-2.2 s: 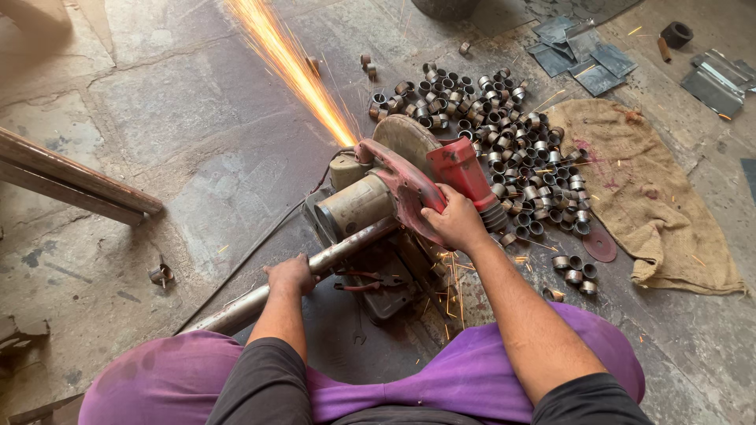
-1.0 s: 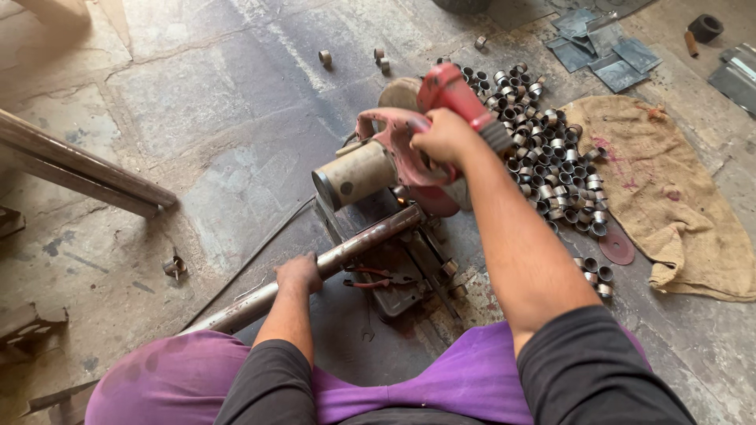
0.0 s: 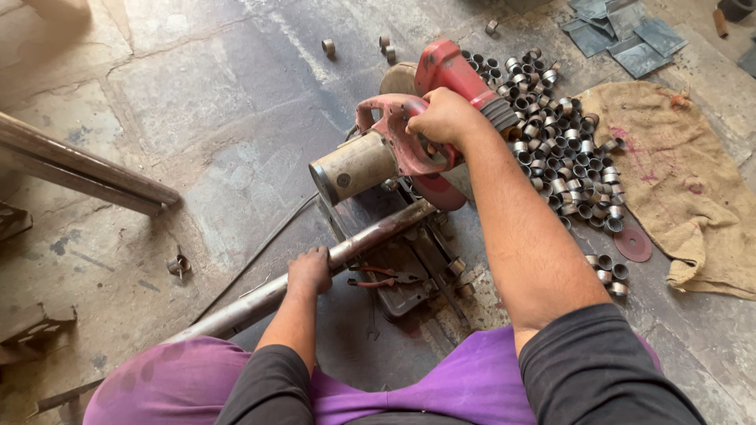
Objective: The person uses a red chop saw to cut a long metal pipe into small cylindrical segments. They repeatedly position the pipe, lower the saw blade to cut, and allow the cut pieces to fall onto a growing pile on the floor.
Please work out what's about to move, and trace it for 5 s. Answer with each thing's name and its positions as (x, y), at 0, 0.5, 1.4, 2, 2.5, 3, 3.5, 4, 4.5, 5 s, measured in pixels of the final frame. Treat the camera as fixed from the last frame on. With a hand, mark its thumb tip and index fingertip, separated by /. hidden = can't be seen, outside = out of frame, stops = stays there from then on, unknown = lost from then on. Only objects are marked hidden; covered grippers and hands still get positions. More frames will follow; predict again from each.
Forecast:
red chop saw: (402, 142) (402, 141) (407, 152) (410, 157) (410, 159) (412, 161) (414, 164) (414, 167) (415, 171) (416, 174)
right hand: (414, 127)/(416, 121) (415, 129)/(418, 126) (427, 150)/(427, 145) (428, 163)/(430, 152) (430, 165)/(434, 154) (431, 168)/(436, 158) (432, 172)/(439, 159) (432, 177)/(439, 161) (434, 183)/(442, 163) (437, 191)/(446, 169)

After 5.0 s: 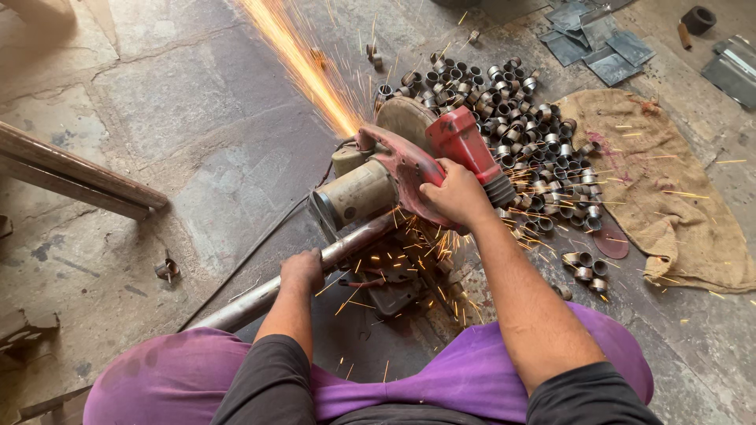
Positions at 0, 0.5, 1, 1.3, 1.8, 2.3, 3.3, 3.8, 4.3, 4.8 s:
red chop saw: (402, 172) (403, 177) (406, 178) (406, 178) (408, 180) (410, 181) (389, 134) (383, 131) (383, 129) (375, 121)
long metal pipe: (297, 274) (297, 273) (298, 274) (297, 273) (298, 273) (300, 271) (272, 283) (320, 276) (236, 294) (228, 290)
left hand: (314, 275)/(316, 259) (314, 277)/(316, 259) (315, 274)/(317, 258) (314, 273)/(317, 258) (316, 272)/(318, 258) (321, 273)/(320, 257) (319, 275)/(326, 248) (359, 280)/(377, 262) (294, 277)/(298, 249) (278, 271)/(278, 241)
right hand: (423, 188)/(431, 167) (426, 194)/(433, 174) (429, 201)/(437, 180) (429, 204)/(436, 183) (431, 207)/(439, 187) (433, 209)/(442, 187) (393, 114)/(400, 114) (387, 113)/(391, 111) (389, 115)/(396, 115) (378, 102)/(392, 99)

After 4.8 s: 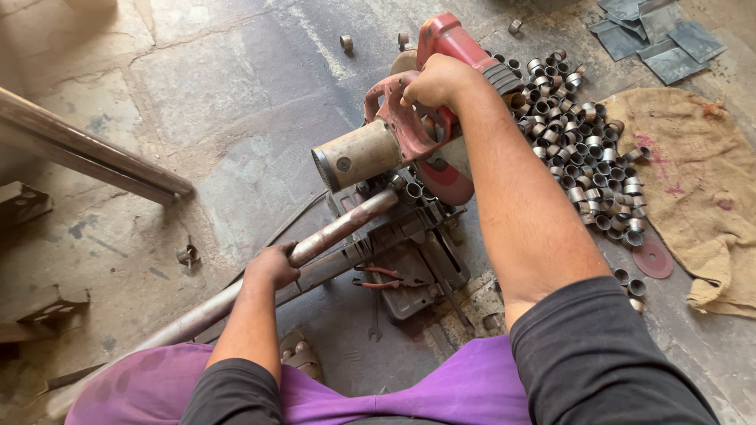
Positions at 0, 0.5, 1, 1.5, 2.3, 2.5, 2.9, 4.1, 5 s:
red chop saw: (404, 125) (403, 123) (405, 122) (404, 121) (402, 120) (399, 119) (401, 120) (391, 113) (368, 86)
long metal pipe: (242, 289) (244, 286) (258, 279) (251, 279) (258, 274) (261, 277) (287, 276) (242, 283) (313, 232)
left hand: (293, 274)/(296, 243) (296, 273)/(297, 242) (317, 260)/(323, 236) (309, 260)/(318, 229) (305, 265)/(316, 235) (317, 259)/(327, 232) (341, 255)/(349, 227) (296, 264)/(307, 235) (334, 241)/(350, 199)
right hand: (408, 104)/(424, 102) (414, 105)/(425, 103) (414, 101)/(427, 96) (410, 96)/(422, 96) (409, 94)/(420, 96) (407, 93)/(421, 97) (410, 94)/(423, 97) (389, 58)/(403, 50) (578, 138)/(575, 127)

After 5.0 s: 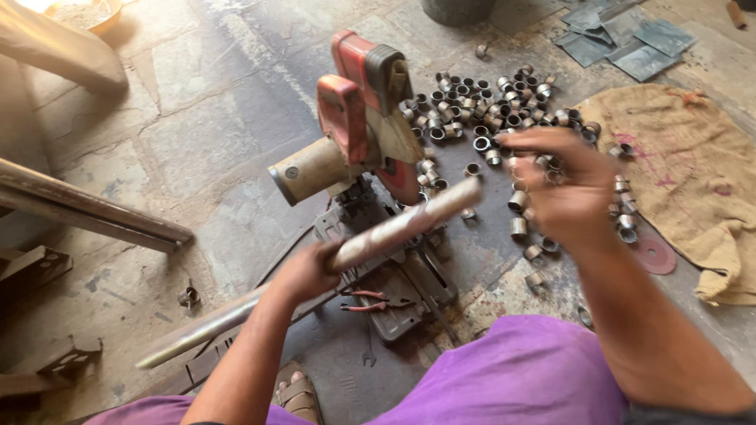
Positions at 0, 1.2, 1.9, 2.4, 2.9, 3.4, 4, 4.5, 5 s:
long metal pipe: (317, 270) (591, 272) (578, 255) (591, 261) (559, 240) (540, 242) (581, 346) (542, 306) (526, 263)
left hand: (337, 277)/(348, 237) (417, 278)/(412, 255) (395, 280)/(393, 260) (373, 282)/(370, 265) (368, 291)/(366, 274) (366, 329)/(371, 321) (364, 317)/(374, 299) (361, 314)/(371, 293) (342, 318)/(345, 296)
right hand: (521, 158)/(514, 149) (523, 253)/(541, 239) (483, 229)/(506, 222) (523, 225)/(547, 223) (462, 218)/(482, 207) (471, 200)/(495, 196) (566, 349)/(588, 341) (488, 281)/(505, 270) (496, 237)/(514, 244)

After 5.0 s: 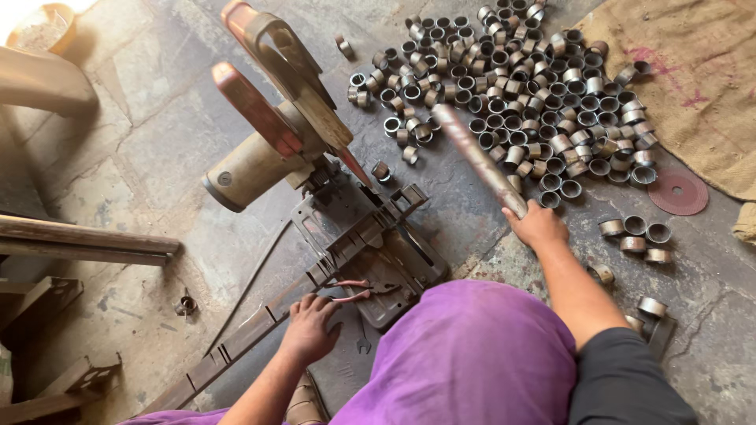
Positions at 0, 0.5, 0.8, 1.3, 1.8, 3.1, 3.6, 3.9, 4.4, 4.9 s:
red chop saw: (293, 132) (293, 132) (293, 132) (293, 132) (293, 132) (293, 132) (293, 132) (293, 132) (293, 132) (330, 140)
long metal pipe: (543, 234) (568, 208) (577, 187) (593, 205) (598, 128) (312, 305) (304, 318) (296, 324) (304, 319) (301, 319)
left hand: (339, 327)/(340, 303) (344, 323)/(344, 299) (341, 322)/(340, 299) (347, 322)/(347, 298) (373, 295)/(371, 271) (308, 321)/(308, 289) (312, 327)/(306, 295) (303, 330)/(301, 300) (320, 322)/(313, 295) (324, 312)/(314, 299)
right hand: (504, 210)/(529, 213) (465, 201)/(485, 187) (489, 185)/(515, 170) (498, 196)/(531, 186) (559, 109)/(595, 110) (388, 310)/(388, 281) (387, 309)/(389, 279) (379, 309)/(379, 278) (276, 116)/(280, 112) (327, 114)/(343, 89)

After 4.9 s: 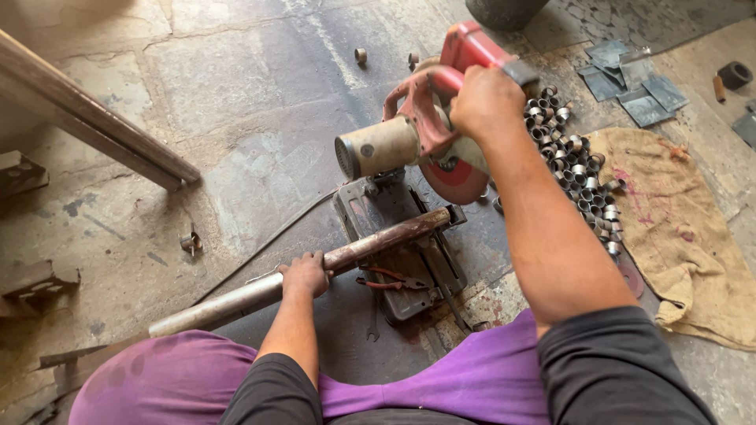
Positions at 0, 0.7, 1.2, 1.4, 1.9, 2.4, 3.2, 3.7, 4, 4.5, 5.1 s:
red chop saw: (425, 124) (422, 133) (429, 147) (429, 151) (431, 158) (433, 159) (430, 158) (431, 160) (430, 161) (433, 164) (436, 169)
right hand: (456, 104)/(475, 90) (445, 114)/(447, 94) (449, 143)/(448, 129) (452, 149)/(453, 142) (453, 163)/(454, 149) (452, 164)/(455, 147) (447, 165)/(451, 146) (448, 168)/(453, 148) (447, 170)/(452, 149) (449, 176)/(454, 152) (453, 185)/(459, 158)

